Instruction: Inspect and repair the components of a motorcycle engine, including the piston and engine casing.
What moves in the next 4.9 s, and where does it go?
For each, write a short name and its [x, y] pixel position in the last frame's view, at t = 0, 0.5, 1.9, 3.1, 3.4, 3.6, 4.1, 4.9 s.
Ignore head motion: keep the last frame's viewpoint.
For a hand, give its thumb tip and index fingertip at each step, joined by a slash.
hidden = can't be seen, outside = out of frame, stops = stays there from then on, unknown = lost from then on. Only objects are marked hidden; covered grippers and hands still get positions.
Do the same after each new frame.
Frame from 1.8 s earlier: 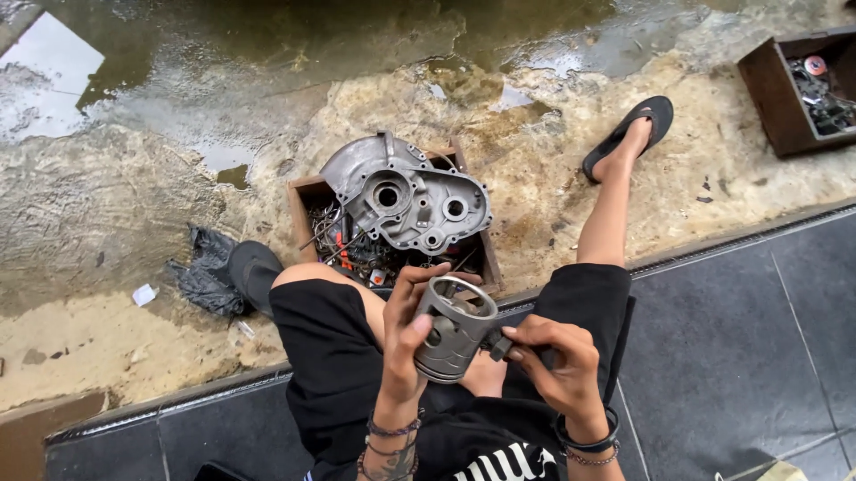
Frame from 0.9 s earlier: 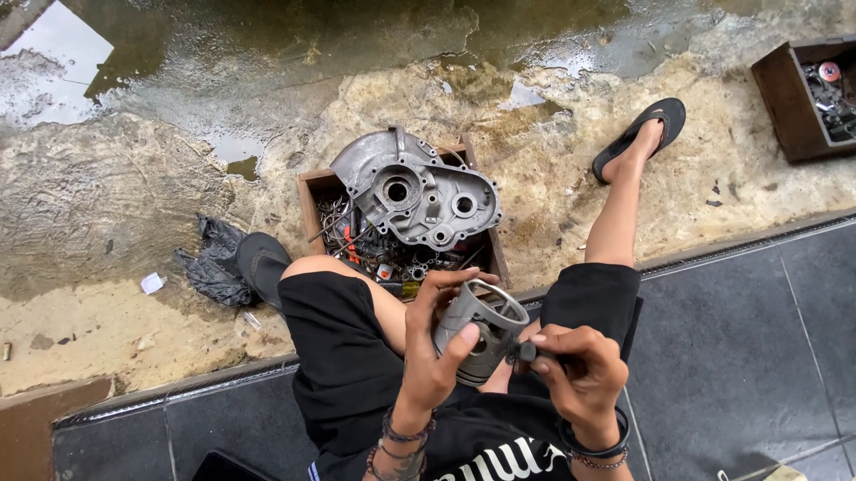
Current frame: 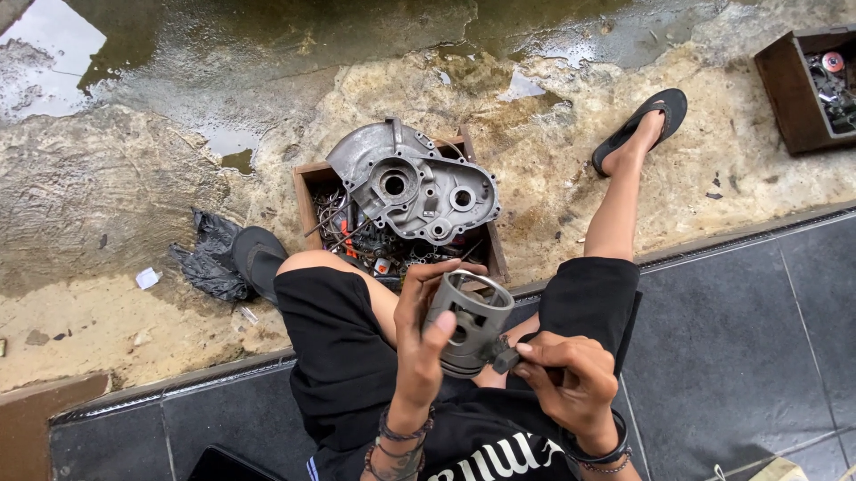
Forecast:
grey metal piston: [465, 322] [460, 314] [463, 331] [452, 331] [450, 328] [437, 325] [444, 335] [456, 318]
small black wire brush: [514, 359] [504, 354] [530, 333] [521, 337] [517, 336] [471, 380] [507, 353] [492, 377]
left hand: [453, 309]/[461, 269] [445, 303]/[449, 263] [431, 315]/[458, 274] [397, 281]/[472, 282] [394, 287]/[470, 280] [379, 293]/[452, 277] [384, 315]/[442, 282] [432, 310]/[447, 274]
right hand: [514, 359]/[522, 353] [507, 355]/[516, 354] [523, 336]/[531, 338] [518, 343]/[526, 340] [515, 342]/[521, 346] [487, 367]/[490, 368] [502, 351]/[512, 349] [503, 367]/[501, 362]

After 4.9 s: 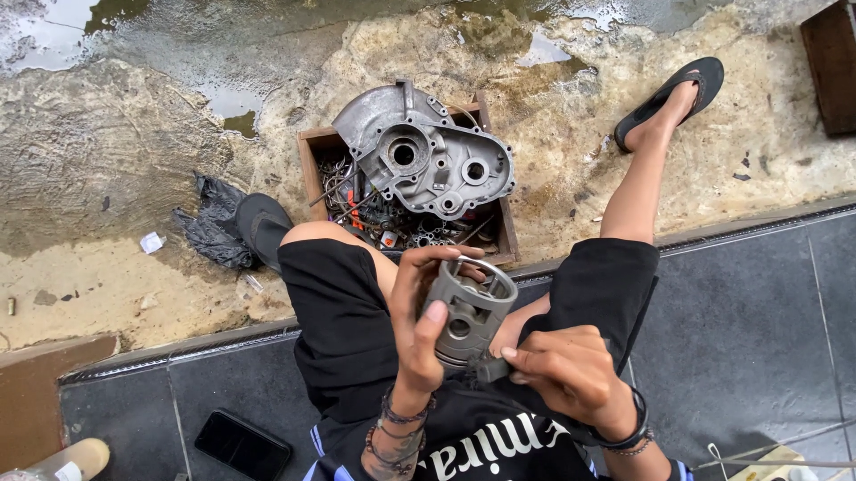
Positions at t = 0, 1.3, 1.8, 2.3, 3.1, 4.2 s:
grey metal piston: [467, 310] [468, 298] [459, 291] [447, 293] [462, 297] [474, 304]
small black wire brush: [500, 369] [500, 351] [494, 349] [510, 328] [523, 344] [570, 312]
left hand: [441, 302]/[458, 261] [458, 284]/[458, 246] [453, 284]/[441, 243] [417, 272]/[440, 244] [481, 315]/[448, 243] [496, 325]/[468, 264]
right hand: [512, 358]/[511, 354] [509, 349]/[510, 342] [506, 351]/[516, 347] [521, 337]/[525, 329] [487, 386]/[514, 336] [508, 350]/[536, 335]

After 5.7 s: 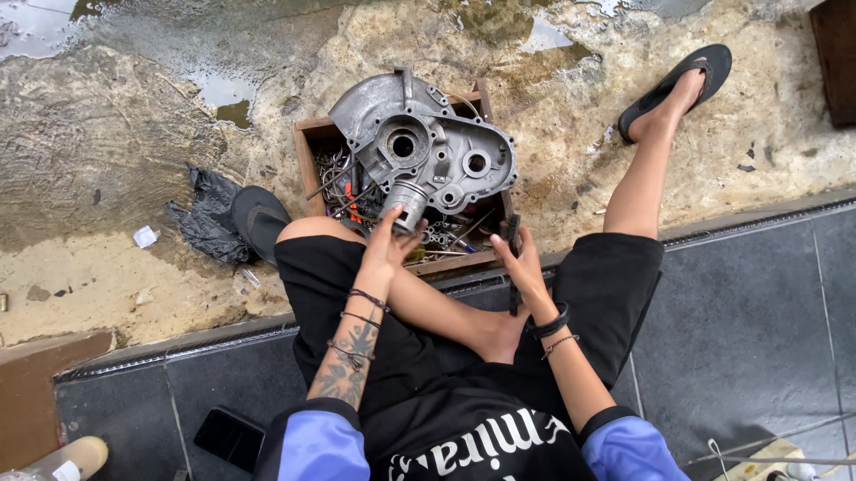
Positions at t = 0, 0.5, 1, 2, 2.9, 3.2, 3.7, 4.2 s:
grey metal piston: [405, 206] [391, 171] [410, 166] [386, 137] [405, 133] stops
small black wire brush: [514, 254] [491, 239] [495, 194] [518, 182] [499, 199] [508, 199] [486, 205] [509, 190]
left hand: [398, 205]/[399, 211] [403, 187]/[382, 160] [419, 176]/[402, 153] [402, 158]/[376, 120] [443, 190]/[437, 164] [456, 211]/[440, 160] [458, 218]/[445, 163] [459, 213]/[451, 169]
right hand: [492, 235]/[500, 227] [490, 251]/[496, 239] [496, 191]/[495, 183] [523, 193]/[521, 177] [504, 212]/[500, 193] [511, 211]/[505, 189] [497, 222]/[485, 203] [512, 210]/[504, 193]

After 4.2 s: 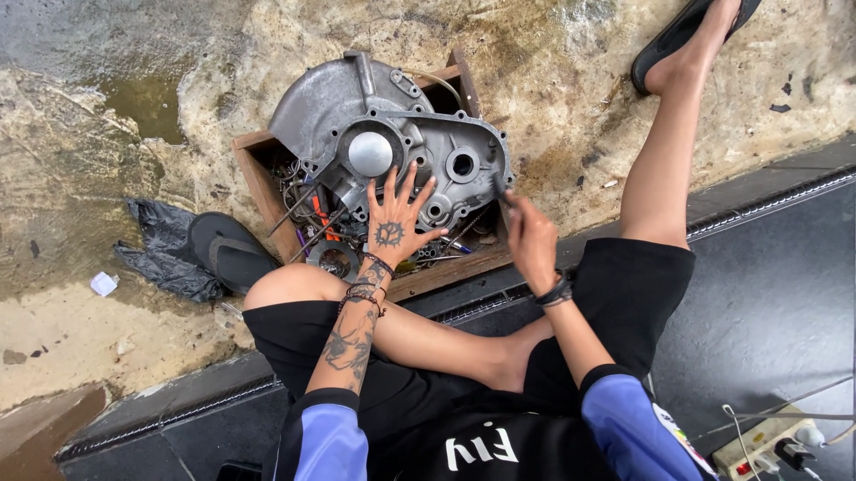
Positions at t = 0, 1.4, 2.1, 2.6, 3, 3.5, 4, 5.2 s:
small black wire brush: [506, 196] [467, 156] [472, 150] [469, 158] [490, 149] [501, 171] [486, 188] [474, 187]
left hand: [449, 231]/[434, 178] [450, 232]/[422, 170] [451, 232]/[422, 169] [451, 234]/[422, 169] [451, 234]/[422, 169] [451, 233]/[421, 169] [450, 233]/[420, 168] [417, 219]/[415, 186]
right hand: [510, 219]/[500, 201] [480, 171]/[472, 161] [483, 165]/[475, 158] [483, 166]/[477, 156] [489, 159]/[485, 153] [508, 182]/[502, 178] [491, 189]/[489, 189] [456, 199]/[453, 203]

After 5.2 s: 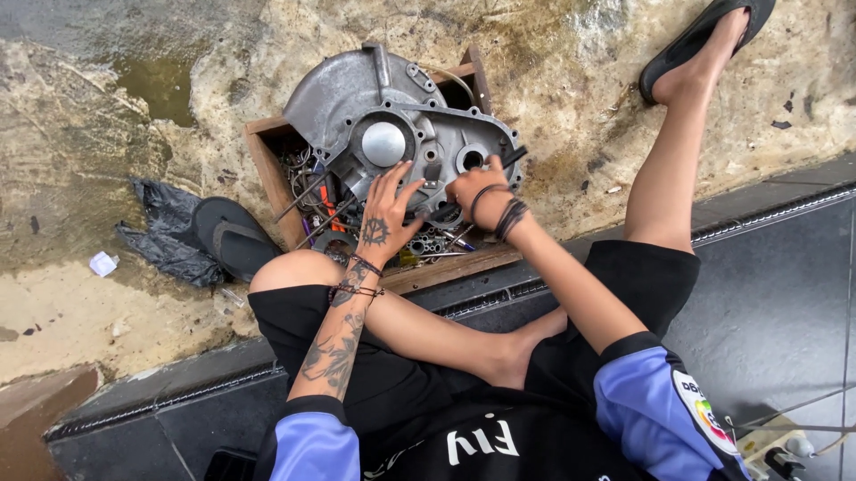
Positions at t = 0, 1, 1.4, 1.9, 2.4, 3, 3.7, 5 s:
small black wire brush: [479, 184] [447, 186] [473, 215] [485, 213] [484, 226] [480, 228] [508, 209] [483, 224]
left hand: [422, 214]/[422, 180] [408, 227]/[359, 182] [426, 224]/[363, 178] [429, 221]/[366, 180] [429, 221]/[366, 182] [431, 221]/[368, 182] [432, 221]/[368, 182] [406, 219]/[367, 181]
right hand: [460, 196]/[458, 200] [430, 196]/[428, 199] [460, 212]/[456, 212] [478, 218]/[478, 217] [482, 218]/[479, 214] [486, 228]/[484, 222] [510, 216]/[510, 208] [492, 230]/[493, 225]

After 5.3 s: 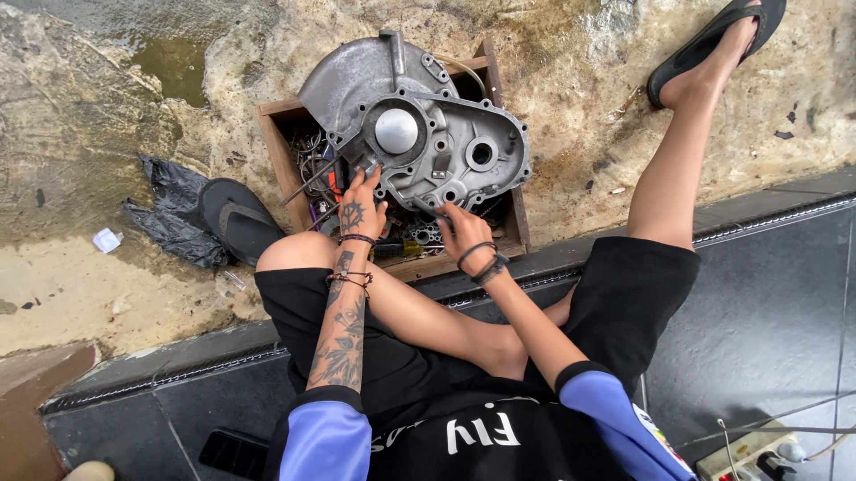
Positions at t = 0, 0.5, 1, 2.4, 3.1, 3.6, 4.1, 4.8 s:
small black wire brush: [436, 212] [422, 188] [404, 189] [407, 186] [396, 189] [402, 207] [400, 204] [392, 189]
left hand: [382, 199]/[375, 166] [363, 197]/[351, 183] [362, 197]/[356, 189] [359, 196]/[357, 192] [359, 201]/[359, 189] [364, 179]/[361, 191] [360, 173]/[360, 193] [352, 170]/[359, 191]
right hand: [439, 223]/[437, 214] [415, 196]/[412, 187] [407, 195]/[404, 191] [401, 197]/[400, 191] [398, 195]/[396, 191] [406, 213]/[405, 208] [400, 212]/[399, 205] [396, 197]/[395, 190]

